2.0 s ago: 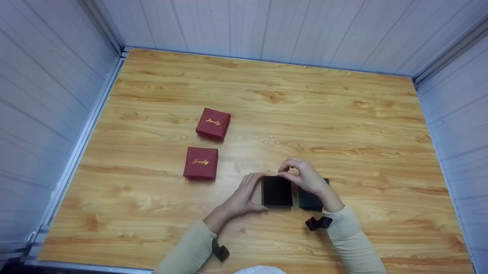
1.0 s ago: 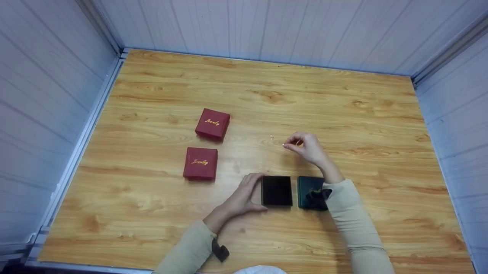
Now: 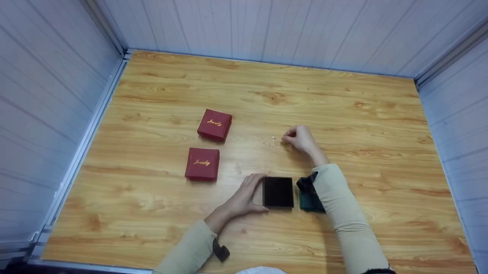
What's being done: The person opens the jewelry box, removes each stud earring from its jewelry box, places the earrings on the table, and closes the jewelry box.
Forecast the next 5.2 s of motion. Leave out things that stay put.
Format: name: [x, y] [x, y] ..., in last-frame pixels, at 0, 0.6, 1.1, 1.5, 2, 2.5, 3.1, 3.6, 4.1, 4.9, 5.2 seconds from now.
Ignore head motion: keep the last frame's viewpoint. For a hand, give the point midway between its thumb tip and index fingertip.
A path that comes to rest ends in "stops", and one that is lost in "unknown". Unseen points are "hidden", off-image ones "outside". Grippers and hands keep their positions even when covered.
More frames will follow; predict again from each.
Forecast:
right hand: [281, 137] [281, 137] [282, 136] [284, 135] [287, 136] [292, 145] [302, 163] [308, 180] [311, 192] stops

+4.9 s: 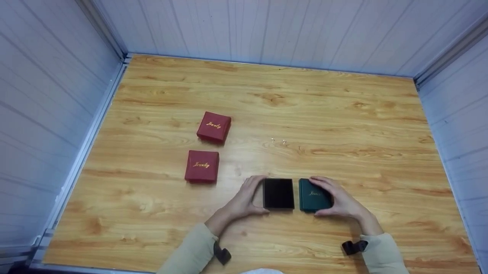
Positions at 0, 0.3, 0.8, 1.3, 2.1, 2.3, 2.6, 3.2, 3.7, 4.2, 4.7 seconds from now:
green jewelry box lid: [315, 195] [315, 195] [313, 194] [309, 192] [296, 191] [294, 191] [290, 191] [283, 191] [279, 192] stops
right hand: [310, 196] [309, 196] [309, 194] [305, 193] [292, 193] [290, 193] [285, 193] [278, 192] [275, 193] stops

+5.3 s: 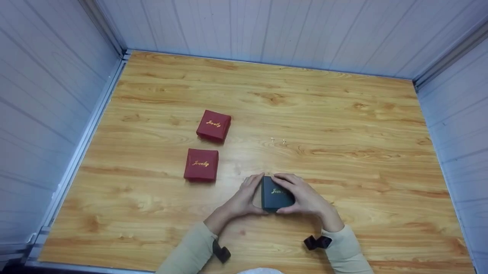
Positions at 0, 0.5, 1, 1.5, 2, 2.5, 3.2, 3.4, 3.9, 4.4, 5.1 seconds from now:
green jewelry box lid: [278, 193] [277, 193] [277, 193] [277, 193] [277, 192] [281, 192] [299, 185] [303, 182] [312, 170] [315, 158] [321, 141]
green jewelry box base with black lining: hidden hidden hidden hidden hidden [280, 207] [294, 200] [298, 197] [306, 185] [310, 172] [316, 156]
left hand: [264, 191] [264, 191] [265, 191] [265, 192] [264, 191] [260, 190] [250, 181] [248, 179] [238, 173] [226, 166] [212, 167]
right hand: [272, 193] [272, 193] [271, 194] [271, 194] [272, 194] [276, 193] [293, 186] [298, 183] [307, 171] [310, 158] [315, 141]

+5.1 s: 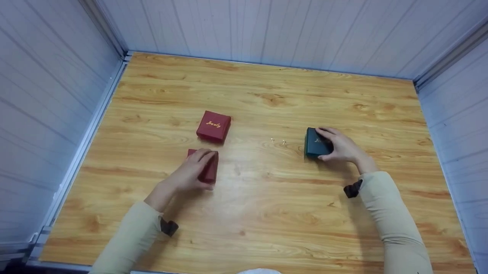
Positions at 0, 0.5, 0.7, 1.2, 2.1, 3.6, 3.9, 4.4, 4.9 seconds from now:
green jewelry box lid: [320, 142] [326, 134] [328, 133] stops
green jewelry box base with black lining: [315, 156] [320, 148] [322, 148] [326, 147] [324, 147] [330, 148] stops
red jewelry box lid: [202, 164] [202, 164] [202, 164] [202, 164] [202, 164] [229, 168] [234, 170] [242, 172] [251, 175]
red jewelry box base: [206, 180] [206, 180] [206, 180] [206, 180] [202, 179] [230, 183] [235, 186] [243, 188] [252, 192]
left hand: [212, 167] [204, 166] [202, 165] [199, 165] [197, 164] [224, 167] [230, 170] [238, 172] [247, 176]
right hand: [315, 142] [320, 134] [322, 133] [326, 133] [325, 133] [323, 144] [319, 151] [309, 160] [302, 167]

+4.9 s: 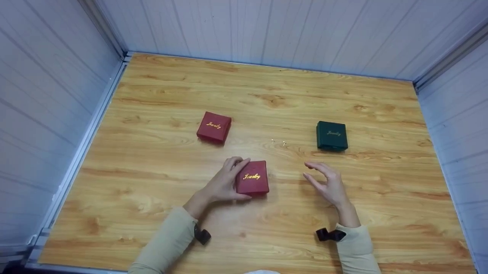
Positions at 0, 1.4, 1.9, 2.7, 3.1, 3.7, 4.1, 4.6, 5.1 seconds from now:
red jewelry box lid: [252, 177] [269, 190] [274, 192] stops
red jewelry box base: [254, 193] [270, 206] [274, 208] [274, 209] [274, 209] stops
left hand: [247, 177] [264, 189] [269, 191] [271, 192] [270, 191] [269, 191] [267, 192] [262, 190] [260, 190]
right hand: [303, 169] [280, 188] [276, 192] [273, 194] stops

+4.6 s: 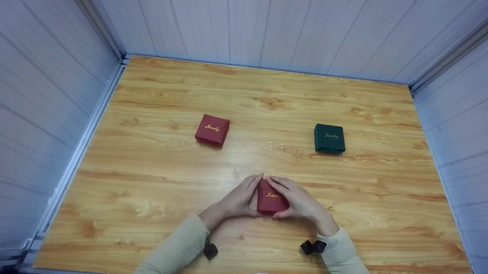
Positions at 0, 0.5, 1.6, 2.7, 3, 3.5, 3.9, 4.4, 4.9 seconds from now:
red jewelry box lid: [273, 196] [273, 196] [273, 195] [272, 195] [272, 195] [272, 194] [273, 194] [273, 193] [281, 190]
red jewelry box base: [271, 212] [269, 213] [269, 212] [266, 212] [264, 212] [264, 211] [264, 211] [264, 211] [264, 197]

